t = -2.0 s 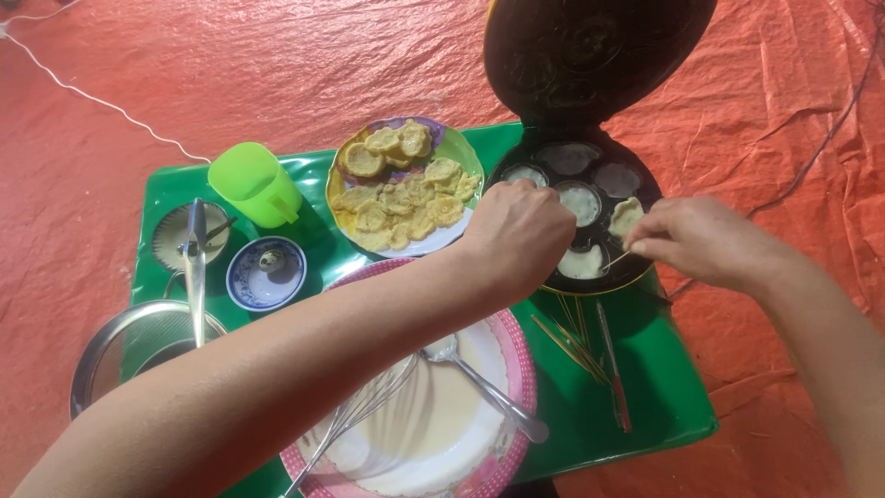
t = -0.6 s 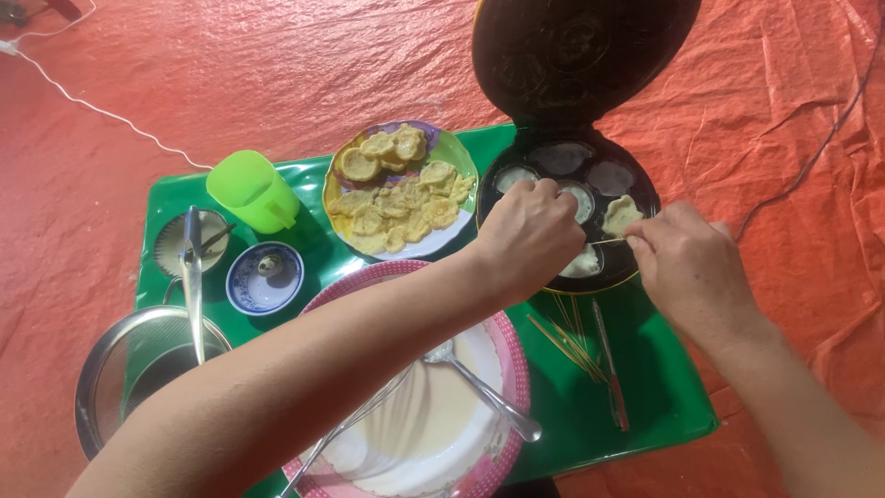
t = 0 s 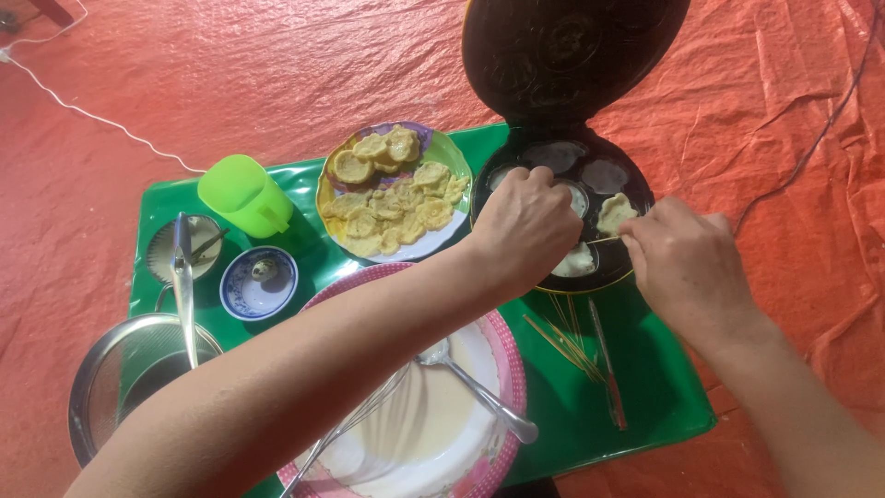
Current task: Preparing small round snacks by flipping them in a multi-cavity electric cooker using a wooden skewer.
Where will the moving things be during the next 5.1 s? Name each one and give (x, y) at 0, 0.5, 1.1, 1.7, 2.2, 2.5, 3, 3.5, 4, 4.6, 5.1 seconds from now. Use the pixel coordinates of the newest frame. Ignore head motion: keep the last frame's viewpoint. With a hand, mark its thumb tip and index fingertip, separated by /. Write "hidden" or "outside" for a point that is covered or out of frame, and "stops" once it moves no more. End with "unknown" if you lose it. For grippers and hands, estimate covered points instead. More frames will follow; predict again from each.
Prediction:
thin wooden skewer: (604, 239) (602, 261) (606, 255) (592, 275) (576, 279) (576, 277) (571, 278) (567, 277) (583, 262) (605, 262) (603, 245)
left hand: (550, 228)/(551, 241) (542, 235)/(543, 251) (532, 231)/(534, 246) (526, 229)/(530, 242) (521, 229)/(527, 243) (522, 229)/(529, 241) (518, 223)/(520, 234) (519, 227)/(522, 235) (532, 232)/(533, 240) (549, 260)/(540, 267) (538, 262)/(536, 268)
right hand: (628, 243)/(623, 232) (640, 244)/(630, 261) (620, 234)/(631, 251) (615, 275)/(610, 269) (596, 288)/(598, 283) (591, 277)/(601, 285) (591, 287)/(589, 287) (582, 288)/(584, 287) (598, 272)/(603, 267) (619, 268)/(626, 275) (623, 249)/(621, 249)

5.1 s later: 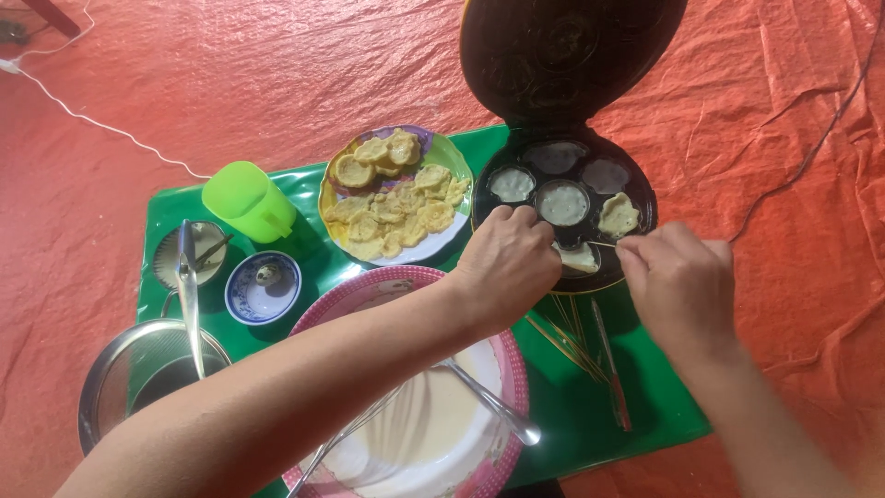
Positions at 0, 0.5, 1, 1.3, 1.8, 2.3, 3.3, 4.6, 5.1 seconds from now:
thin wooden skewer: (603, 245) (602, 240) (601, 240) (596, 252) (603, 240) (588, 251) (579, 254) (603, 268) (605, 265)
left hand: (538, 263)/(536, 269) (519, 263)/(524, 271) (516, 264)/(523, 273) (525, 260)/(525, 276) (519, 257)/(521, 271) (535, 244)/(533, 256) (524, 246)/(527, 256) (521, 249)/(526, 258) (540, 257)/(545, 265)
right hand: (623, 249)/(621, 249) (623, 237)/(627, 230) (620, 233)/(621, 228) (615, 245)/(613, 243) (623, 234)/(622, 231) (596, 247)/(595, 241) (587, 251)/(590, 244) (622, 262)/(621, 264) (615, 264)/(618, 261)

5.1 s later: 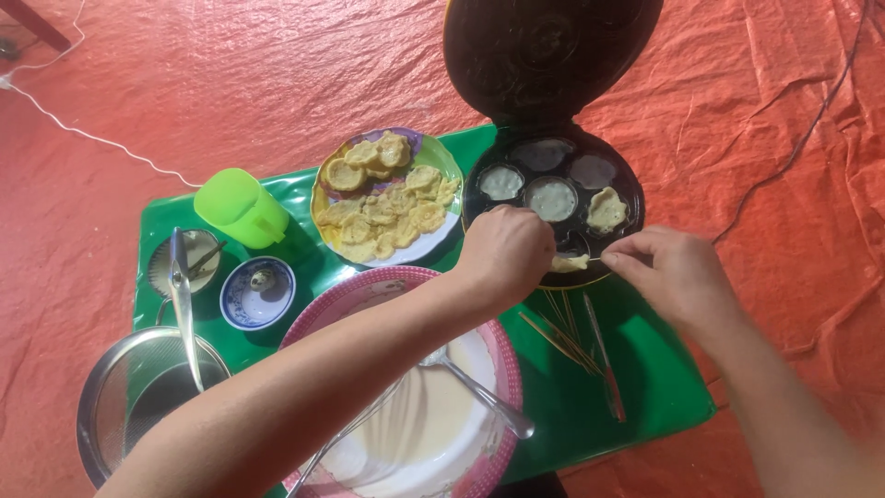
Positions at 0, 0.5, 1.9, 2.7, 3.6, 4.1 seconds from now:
thin wooden skewer: (595, 259) (589, 241) (593, 201) (520, 216) (516, 213) (517, 208)
small batter cake: (568, 263) (560, 244) (557, 260) stops
left hand: (530, 254)/(536, 261) (539, 225)/(537, 234) (485, 199)/(484, 203) (459, 204)/(465, 210) (457, 211)/(464, 220) (460, 209)/(464, 218)
right hand: (604, 257)/(608, 255) (599, 246)/(603, 235) (619, 200)/(620, 199) (539, 215)/(546, 222) (551, 203)/(548, 214) (556, 196)/(552, 204)

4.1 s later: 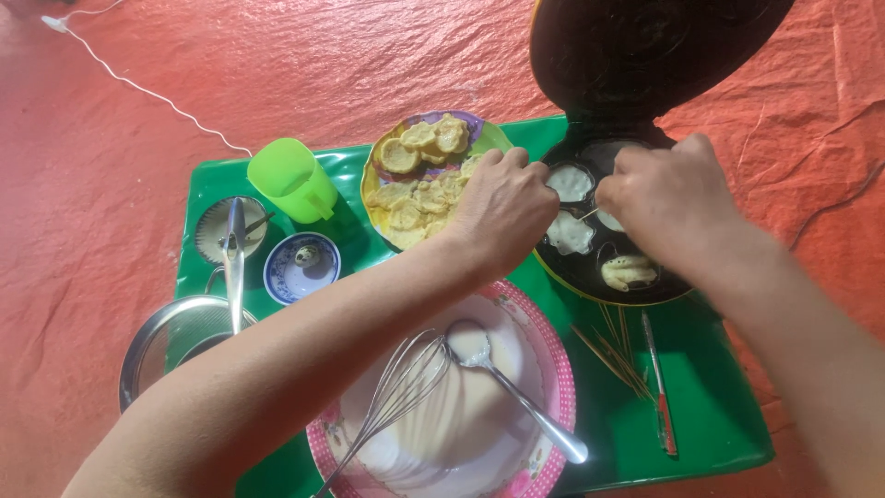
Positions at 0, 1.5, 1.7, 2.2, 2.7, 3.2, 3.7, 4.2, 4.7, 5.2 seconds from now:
thin wooden skewer: (588, 213) (598, 242) (592, 245) (586, 239) (586, 232) (616, 229) (590, 223) (597, 237) (600, 170) (591, 173)
small batter cake: (570, 234) (570, 234) (568, 232) (566, 228) (570, 227) (590, 230) (566, 234) stops
left hand: (527, 208)/(531, 219) (524, 210)/(522, 216) (529, 210)/(523, 216) (528, 207)/(527, 215) (532, 218)/(537, 229) (547, 210)/(548, 219) (508, 188)/(515, 186) (536, 209)/(535, 224) (515, 177)/(516, 182) (533, 176)/(534, 180)
right hand: (635, 206)/(629, 214) (617, 238)/(623, 236) (613, 249)/(613, 246) (608, 242)/(609, 238) (606, 233)/(609, 230) (634, 226)/(636, 224) (602, 220)/(616, 230) (616, 232)/(622, 228) (631, 162)/(621, 170) (609, 172)/(613, 167)

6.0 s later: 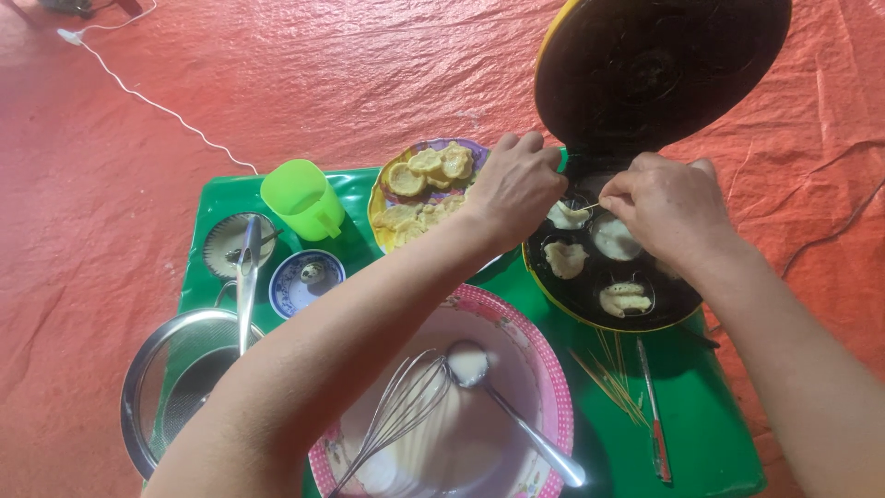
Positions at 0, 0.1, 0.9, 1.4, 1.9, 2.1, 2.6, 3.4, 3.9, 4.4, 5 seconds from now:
thin wooden skewer: (588, 208) (588, 207) (588, 211) (591, 214) (595, 213) (589, 218) (588, 222) (589, 210) (603, 195) (568, 215) (586, 207)
left hand: (549, 193)/(545, 199) (546, 193)/(543, 202) (538, 189)/(537, 196) (534, 188)/(533, 195) (528, 190)/(529, 192) (529, 188)/(528, 191) (523, 193)/(523, 198) (540, 204)/(541, 214) (540, 196)/(536, 203) (540, 196)/(532, 212) (530, 198)/(527, 215)
right hand: (604, 201)/(605, 201) (604, 202)/(608, 201) (606, 197)/(606, 203) (617, 193)/(615, 219) (615, 199)/(614, 206) (612, 208)/(612, 218) (603, 212)/(607, 214) (608, 213)/(611, 203) (628, 196)/(632, 189) (592, 214)/(592, 208) (595, 210)/(597, 209)

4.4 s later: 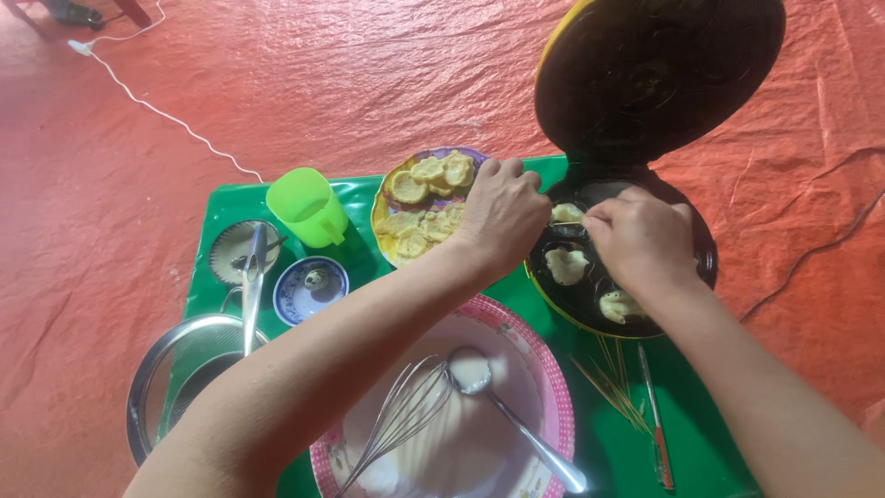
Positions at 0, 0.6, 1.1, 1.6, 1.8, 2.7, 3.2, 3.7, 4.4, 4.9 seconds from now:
thin wooden skewer: (567, 223) (585, 215) (601, 208) (591, 208) (594, 209) (591, 225) (578, 208) (576, 208) (598, 205) (596, 221)
left hand: (539, 204)/(531, 220) (529, 206)/(527, 222) (527, 221)/(525, 225) (533, 212)/(529, 225) (533, 213)/(531, 226) (516, 217)/(518, 224) (525, 210)/(520, 224) stops
right hand: (591, 222)/(591, 215) (593, 218)/(595, 217) (629, 206)/(628, 208) (612, 208)/(616, 203) (614, 209)/(618, 202) (613, 218)/(617, 222) (598, 203)/(600, 201) (602, 206)/(602, 198) (623, 198)/(625, 203) (614, 217)/(617, 216)

